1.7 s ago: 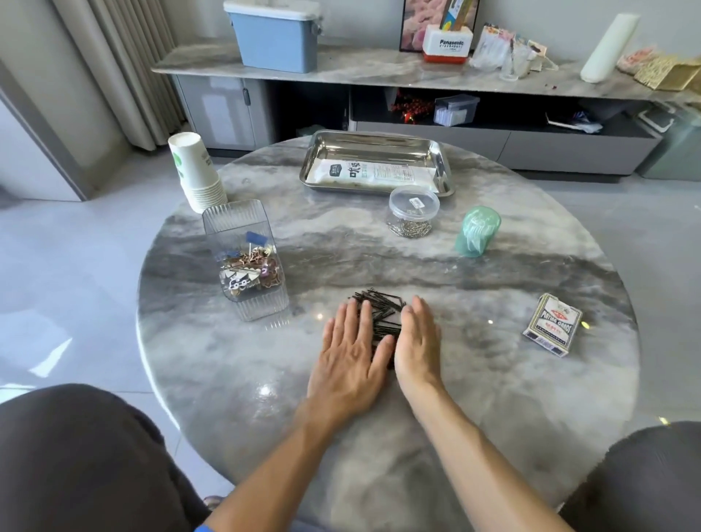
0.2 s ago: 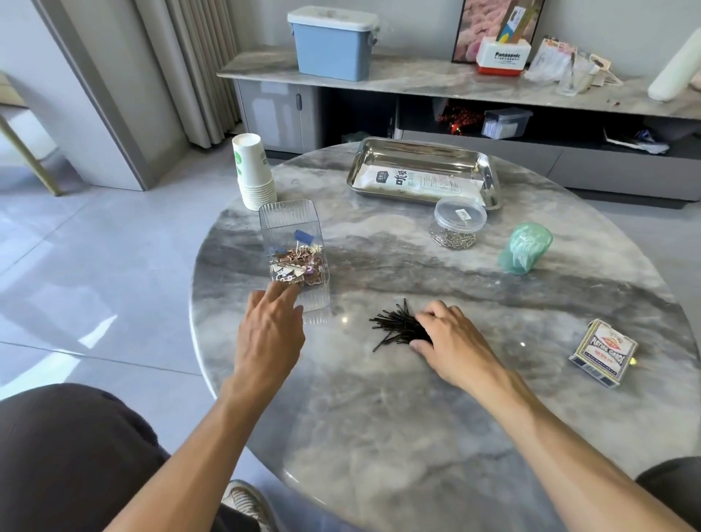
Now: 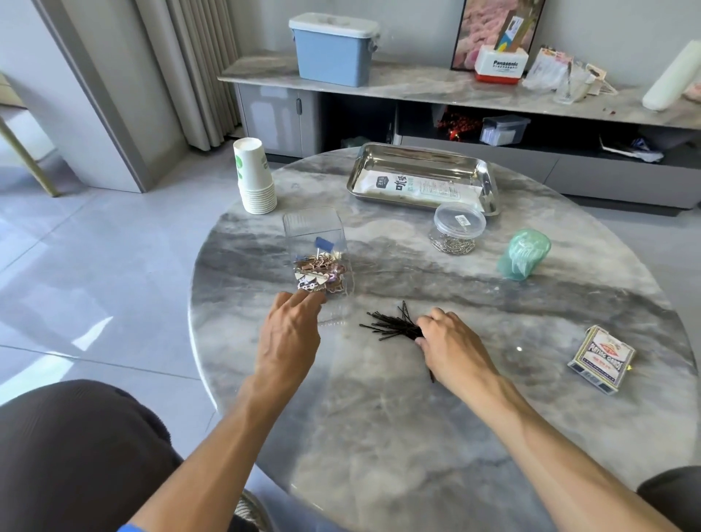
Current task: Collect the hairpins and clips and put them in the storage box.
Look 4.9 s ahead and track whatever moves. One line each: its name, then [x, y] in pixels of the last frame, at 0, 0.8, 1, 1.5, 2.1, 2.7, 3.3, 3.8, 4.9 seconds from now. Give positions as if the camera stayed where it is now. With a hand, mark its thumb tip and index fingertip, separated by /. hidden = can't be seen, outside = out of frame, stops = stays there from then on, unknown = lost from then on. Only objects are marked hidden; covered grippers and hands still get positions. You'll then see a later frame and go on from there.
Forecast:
black hairpins: [399, 326] [415, 332] [415, 332] [415, 332] [420, 325] [417, 325] [417, 325] [415, 323] [428, 334]
clear ribbed storage box with clips: [319, 262] [367, 266] [367, 258] [352, 255] [347, 254] [350, 247] [343, 245] [349, 246] [351, 246]
left hand: [304, 314]/[319, 308] [343, 314]/[357, 305] [343, 314]/[358, 303] [329, 302]/[344, 300] [396, 339]/[396, 337] [361, 298]/[365, 287] [342, 302]/[352, 291] [357, 301]/[358, 280] [349, 304]/[347, 280]
right hand: [415, 334]/[420, 331] [395, 279]/[399, 286] [382, 268]/[369, 277] [434, 288]/[437, 287] [428, 336]/[438, 330] [450, 294]/[453, 296] [355, 256]/[347, 264] [402, 314]/[422, 294] [412, 266]/[412, 272]

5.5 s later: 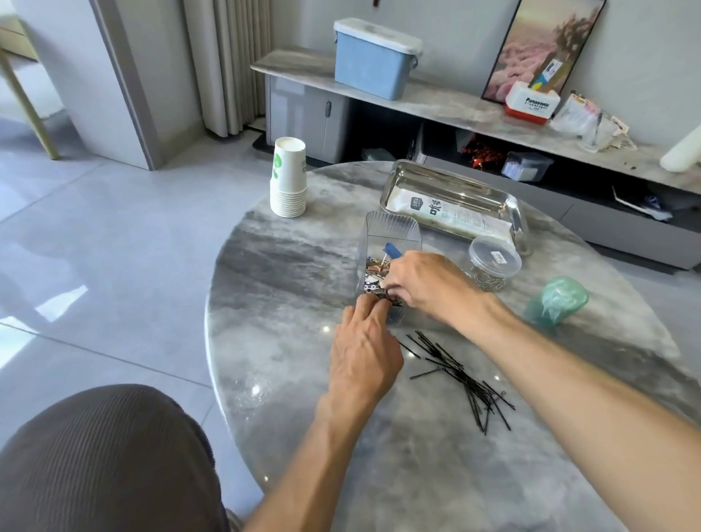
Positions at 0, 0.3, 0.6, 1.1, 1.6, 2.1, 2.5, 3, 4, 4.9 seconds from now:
black hairpins: [460, 375] [460, 375] [459, 376] [449, 375] [443, 376] [441, 374] [441, 368] [430, 366] [411, 283] [433, 352]
left hand: [381, 331]/[386, 303] [398, 354]/[396, 335] [416, 364]/[419, 358] [437, 381]/[443, 343] [417, 376]/[423, 347] [428, 382]/[434, 357] [434, 378]/[433, 360] [414, 368]/[418, 365] [379, 341]/[383, 310] [407, 363]/[407, 341]
right hand: [393, 284]/[395, 291] [495, 403]/[501, 378] [481, 397]/[476, 388] [457, 405]/[450, 374] [467, 404]/[463, 385] [467, 394]/[455, 393] [437, 379]/[439, 359] [442, 369]/[442, 370] [433, 282]/[419, 284] [436, 356]/[466, 351]

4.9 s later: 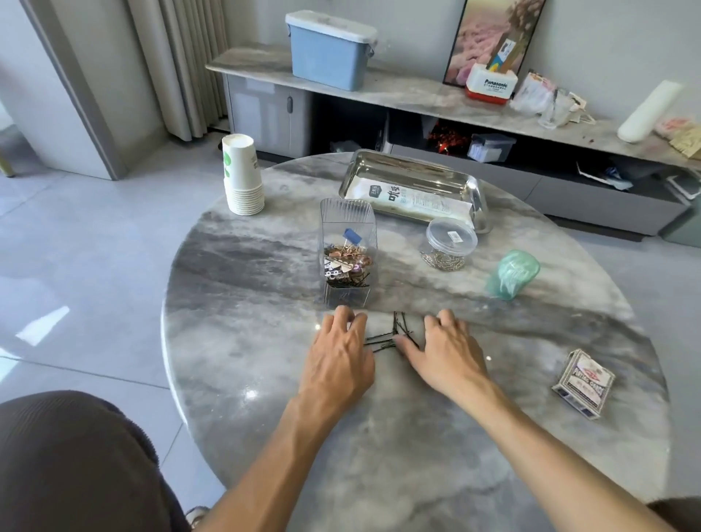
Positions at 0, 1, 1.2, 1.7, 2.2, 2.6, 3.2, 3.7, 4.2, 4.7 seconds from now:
black hairpins: [394, 335] [378, 336] [380, 332] [404, 346] [354, 289] [354, 289] [354, 289] [354, 289] [354, 289] [382, 315]
clear ribbed storage box with clips: [348, 255] [348, 255] [348, 255] [348, 255] [348, 255] [348, 255] [348, 255] [348, 255] [356, 262] [386, 281]
left hand: [365, 347]/[365, 326] [374, 342]/[366, 345] [364, 350]/[357, 353] [346, 347]/[346, 352] [338, 315]/[339, 318] [365, 282]/[368, 283] [349, 327]/[356, 326] [348, 281]/[357, 282] [324, 307]/[340, 309] [362, 317]/[370, 317]
right hand: [396, 338]/[427, 331] [401, 338]/[387, 331] [404, 336]/[389, 323] [400, 333]/[402, 336] [357, 259]/[357, 267] [405, 370]/[425, 376] [397, 334]/[403, 339] [416, 339]/[409, 329] [398, 295]/[400, 295] [384, 344]/[389, 333]

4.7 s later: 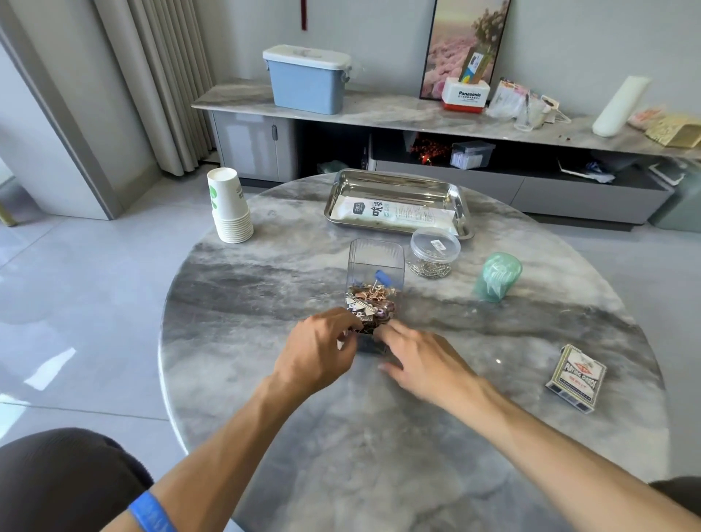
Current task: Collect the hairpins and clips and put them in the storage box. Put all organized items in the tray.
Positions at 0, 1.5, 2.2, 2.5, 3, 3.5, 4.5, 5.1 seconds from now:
black hairpins: [369, 327] [480, 315] [486, 324] [489, 302] [457, 299] [452, 286] hidden hidden
clear ribbed storage box with clips: [372, 294] [493, 289] [506, 293] [514, 277] [469, 269] [460, 255] [466, 256] [466, 256]
stainless steel tray: [399, 204] [399, 210] [380, 275] [376, 283] [413, 307] [423, 303] [431, 305] [431, 305]
packet of colorful straws: [393, 215] [390, 216] [363, 280] [364, 286] [396, 299] [401, 298] [435, 274] [436, 289]
round clear lidded tub of pins: [433, 252] [433, 252] [337, 364] [326, 374] [302, 389] [298, 392] [308, 392] [339, 321]
left hand: [350, 332]/[359, 331] [376, 239]/[371, 235] [334, 295]/[339, 298] [335, 309]/[320, 287] [353, 287]/[362, 259] [354, 290]/[365, 261] [359, 410]/[356, 343] [369, 362]/[344, 275]
right hand: [375, 355]/[380, 344] [467, 330]/[501, 321] [493, 333]/[515, 336] [496, 309]/[522, 319] [464, 302]/[478, 310] [464, 286]/[465, 281] [426, 308]/[433, 330] [441, 297]/[470, 287]

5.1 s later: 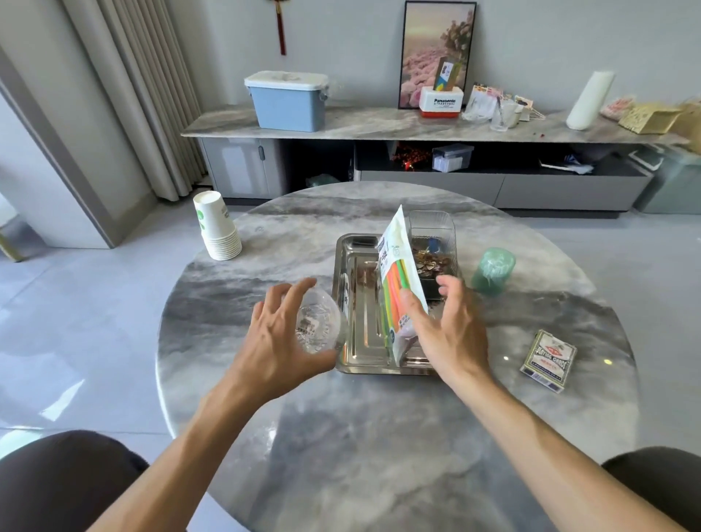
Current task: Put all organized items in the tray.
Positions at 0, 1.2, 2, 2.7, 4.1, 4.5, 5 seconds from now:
packet of colorful straws: [400, 285] [397, 275] [398, 281] [397, 282] [377, 290] [369, 279] [385, 276]
round clear lidded tub of pins: [314, 321] [431, 311] [440, 302] stops
box of playing cards: [549, 361] [549, 361] [544, 349] [435, 353] hidden hidden hidden
left hand: [339, 354]/[315, 279] [404, 341]/[390, 286] [403, 356]/[386, 305] [400, 357]/[388, 309] [253, 276]/[242, 248] [234, 255]/[193, 237] [251, 242]/[215, 230]
right hand: [403, 292]/[433, 281] [451, 291]/[461, 300] [511, 363]/[553, 348] [448, 366]/[443, 355] [382, 310]/[406, 284] [374, 306]/[388, 284] [394, 304]/[399, 288]

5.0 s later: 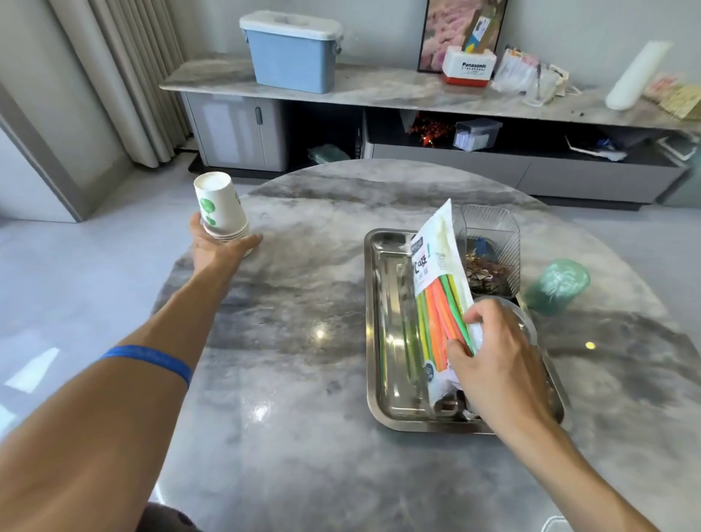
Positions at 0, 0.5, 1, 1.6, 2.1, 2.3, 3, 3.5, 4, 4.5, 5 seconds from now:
packet of colorful straws: [441, 298] [447, 299] [454, 297] [459, 302] stops
stack of white paper cups: [222, 210] [254, 211] [403, 269] [399, 281] stops
green roll of plastic bags: [558, 286] [558, 286] [558, 286] [545, 281] [546, 281] [576, 250] [406, 375] [427, 388] stops
left hand: [257, 237]/[209, 218] [277, 226]/[238, 215] [418, 264]/[379, 264] [442, 361]/[432, 314] [449, 440]/[450, 333] [449, 438]/[443, 334] [407, 416]/[387, 353] [431, 430]/[428, 350] [406, 431]/[406, 395] [427, 445]/[428, 371] [418, 445]/[436, 351]
right hand: [457, 340]/[468, 322] [467, 334]/[478, 321] [470, 330]/[483, 321] [554, 276]/[564, 271] [538, 290]/[559, 261] [574, 245]/[614, 226] [423, 375]/[431, 377] [514, 448]/[502, 410] [528, 424]/[501, 399] stops

